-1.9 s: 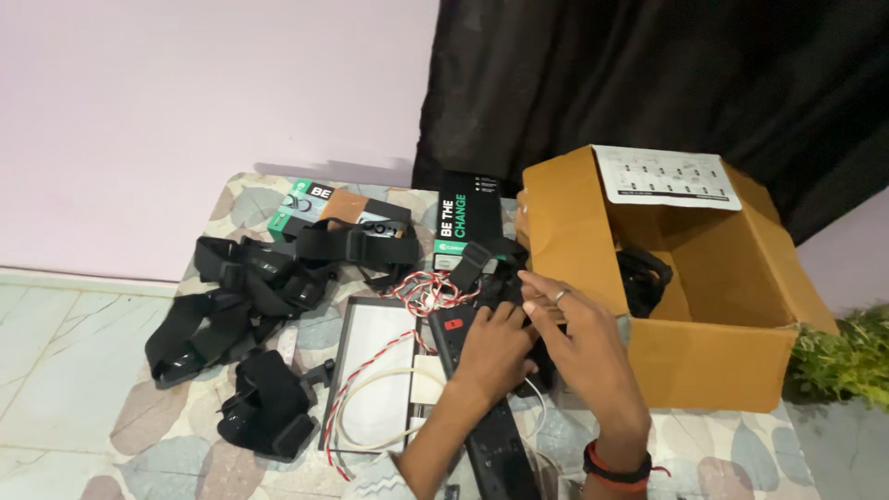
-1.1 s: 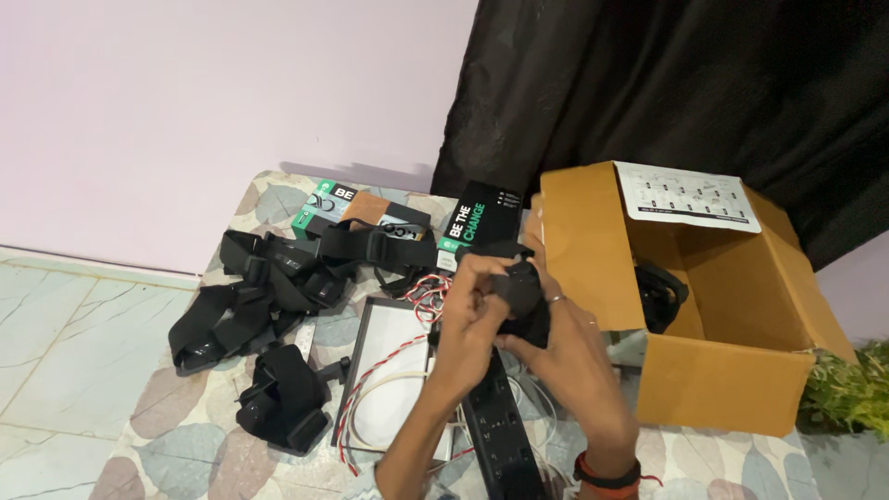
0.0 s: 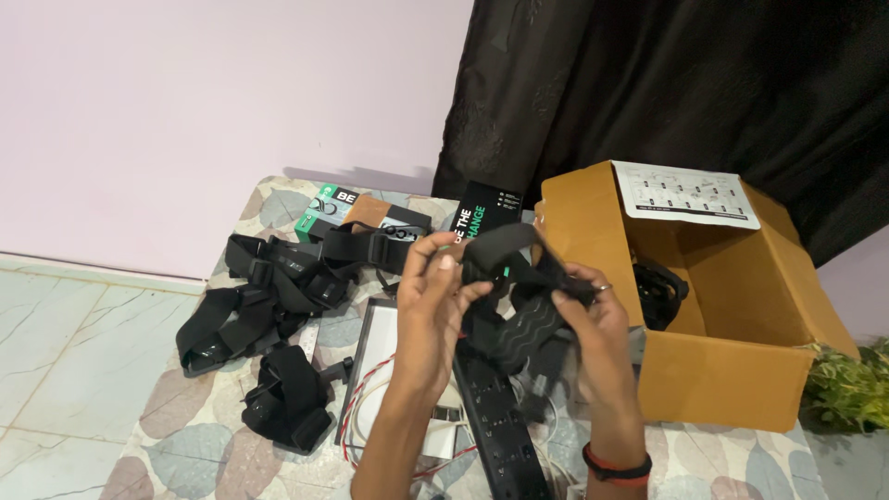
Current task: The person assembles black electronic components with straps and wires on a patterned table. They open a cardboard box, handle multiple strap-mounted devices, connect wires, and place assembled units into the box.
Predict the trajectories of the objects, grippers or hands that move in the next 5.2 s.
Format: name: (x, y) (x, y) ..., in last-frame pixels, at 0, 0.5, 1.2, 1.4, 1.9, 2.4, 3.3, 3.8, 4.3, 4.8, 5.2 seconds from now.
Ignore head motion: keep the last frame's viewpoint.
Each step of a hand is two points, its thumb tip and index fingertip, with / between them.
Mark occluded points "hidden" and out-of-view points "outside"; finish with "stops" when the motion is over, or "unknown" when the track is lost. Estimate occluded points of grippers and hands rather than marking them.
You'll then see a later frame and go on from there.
black head strap with phone clamp mount: (520, 308) (528, 307) (493, 285) (491, 284) (492, 289) (479, 274) (469, 290) (462, 286) (463, 289) (467, 295) (467, 309)
left hand: (448, 259)/(454, 236) (542, 322)/(535, 260) (502, 289)/(464, 238) (498, 296)/(452, 224) (498, 303)/(489, 239) (465, 267)/(457, 229) (486, 304)/(453, 242) (474, 298)/(442, 239) (475, 300)/(443, 239) (489, 316)/(472, 253) (489, 335)/(475, 280)
right hand: (557, 296)/(564, 266) (532, 325)/(564, 247) (525, 332)/(533, 290) (550, 312)/(557, 283) (573, 309)/(584, 294) (568, 308)/(580, 271) (585, 294)/(583, 281) (570, 299)/(571, 280) (582, 294)/(572, 297) (576, 296)/(578, 279) (586, 296)/(575, 315)

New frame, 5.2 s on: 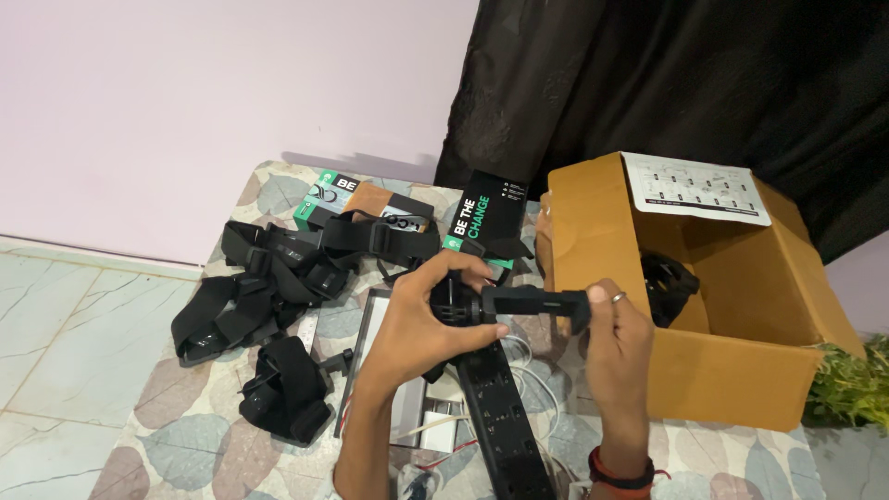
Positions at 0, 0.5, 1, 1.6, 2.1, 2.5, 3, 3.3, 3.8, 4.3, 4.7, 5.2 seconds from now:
black head strap with phone clamp mount: (475, 306) (470, 293) (469, 290) (471, 293) (476, 295) (484, 297) (483, 298) (474, 294) (479, 300) (503, 326) (534, 350) (543, 303)
left hand: (500, 334)/(486, 277) (492, 318)/(473, 269) (493, 316)/(471, 264) (496, 316)/(474, 261) (503, 313)/(483, 256) (509, 320)/(489, 268) (508, 322)/(490, 263) (495, 317)/(475, 246) (502, 323)/(483, 245) (513, 355)/(516, 239) (528, 379)/(547, 248) (552, 305)/(544, 269)
right hand: (596, 296)/(583, 315) (582, 302)/(596, 269) (594, 285)/(599, 269) (579, 300)/(576, 285) (585, 308)/(589, 280) (591, 304)/(589, 282) (594, 293)/(582, 292) (573, 311)/(572, 284) (590, 294)/(579, 291) (571, 302)/(571, 282) (533, 335)/(534, 314) (573, 306)/(586, 288)

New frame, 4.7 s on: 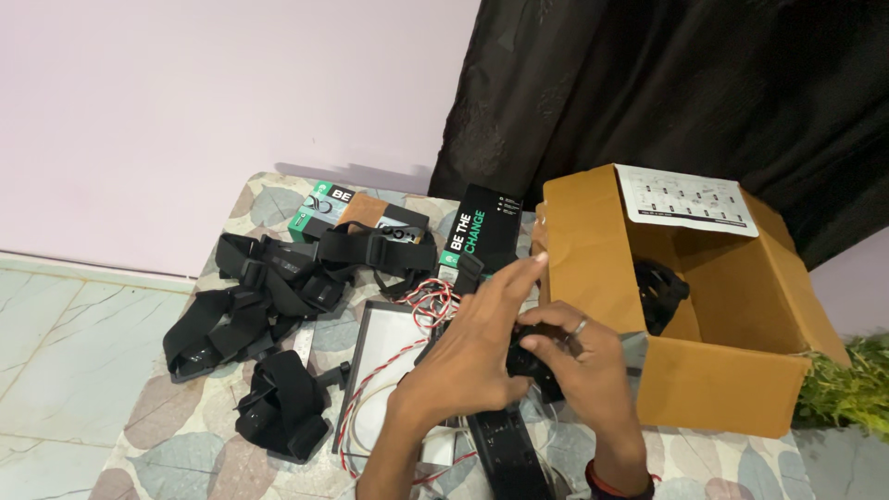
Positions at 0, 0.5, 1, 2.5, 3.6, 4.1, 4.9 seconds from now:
black head strap with phone clamp mount: (526, 358) (534, 312) (519, 330) (493, 323) (525, 314) (527, 313) (547, 329)
left hand: (521, 387)/(536, 257) (542, 314)/(534, 278) (506, 289)/(527, 306) (469, 282)/(482, 292) (559, 367)/(553, 290) (553, 364)/(547, 324) (568, 393)/(562, 350)
right hand: (525, 343)/(525, 323) (563, 313)/(575, 295) (542, 339)/(548, 324) (520, 321)/(527, 308) (570, 311)/(573, 306) (586, 315)/(562, 324) (599, 345)/(598, 339)

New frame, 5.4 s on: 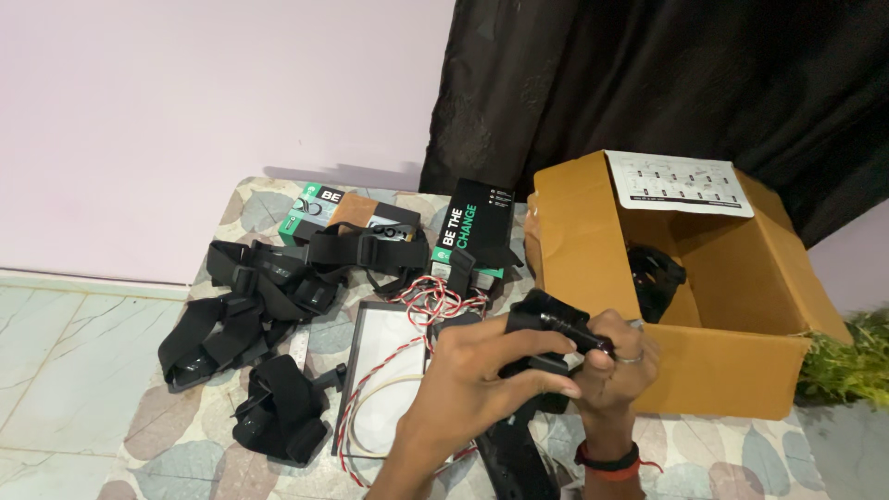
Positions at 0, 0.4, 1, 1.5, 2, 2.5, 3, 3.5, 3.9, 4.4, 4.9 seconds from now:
black head strap with phone clamp mount: (545, 328) (540, 322) (542, 329) (541, 329) (572, 293) (588, 313) (583, 319) (587, 347) (562, 330) (548, 325) (549, 314)
left hand: (569, 391)/(560, 347) (557, 370)/(555, 333) (543, 367)/(558, 300) (533, 368)/(546, 288) (554, 341)/(550, 269) (567, 336)/(566, 293) (571, 361)/(548, 292) (581, 402)/(567, 312) (533, 308)/(549, 288) (434, 260)/(490, 249) (508, 302)/(506, 252)
right hand: (595, 349)/(598, 332) (597, 321)/(575, 322) (587, 293)/(546, 281) (582, 311)/(563, 262) (588, 308)/(650, 286) (616, 309)/(687, 303) (641, 307)/(655, 289) (632, 304)/(616, 279) (625, 297)/(605, 268) (582, 329)/(577, 265) (615, 288)/(555, 282)

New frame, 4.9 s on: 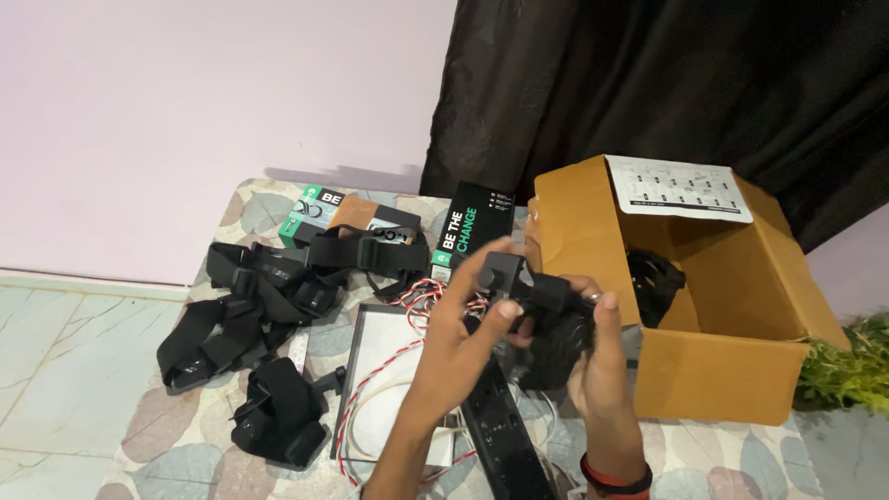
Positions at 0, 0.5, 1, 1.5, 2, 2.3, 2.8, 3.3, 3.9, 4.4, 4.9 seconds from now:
black head strap with phone clamp mount: (550, 317) (487, 336) (480, 332) (478, 331) (511, 331) (538, 330) (541, 330) (538, 328) (548, 328) stops
left hand: (509, 304)/(507, 255) (459, 274)/(462, 268) (463, 275)/(458, 264) (443, 267)/(445, 263) (445, 269)/(456, 252) (446, 265)/(458, 230) (447, 266)/(438, 225) (421, 264)/(436, 245) (443, 267)/(449, 237) (416, 262)/(436, 257) (454, 274)/(455, 249)
right hand: (615, 290)/(555, 284) (549, 313)/(519, 289) (489, 339)/(493, 284) (497, 381)/(509, 279) (544, 318)/(527, 278) (557, 308)/(530, 284) (591, 301)/(565, 292) (573, 307)/(561, 289) (586, 308)/(568, 290) (602, 301)/(590, 287) (602, 306)/(588, 295)

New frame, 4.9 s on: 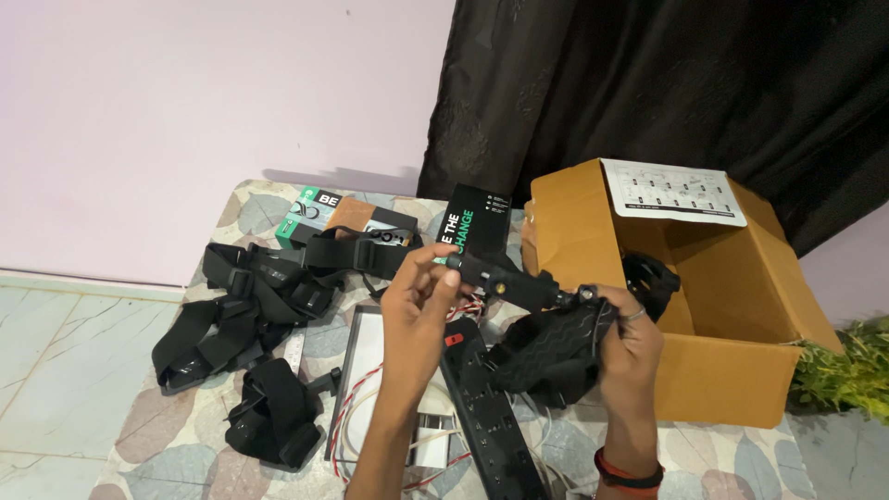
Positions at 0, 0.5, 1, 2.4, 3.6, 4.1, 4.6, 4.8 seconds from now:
black head strap with phone clamp mount: (553, 328) (558, 330) (552, 333) (599, 339) (570, 330) (554, 340) (578, 326) (585, 326)
left hand: (454, 275)/(455, 250) (468, 280)/(465, 267) (454, 268)/(444, 297) (509, 324)/(504, 278) (512, 314)/(499, 281) (520, 316)/(507, 298) (561, 330)/(547, 309) (563, 332)/(555, 311)
right hand: (601, 309)/(587, 297) (605, 307)/(591, 289) (600, 328)/(578, 306) (632, 310)/(613, 303) (611, 295)/(593, 272) (569, 311)/(566, 291) (613, 304)/(619, 280) (614, 305)/(622, 282)

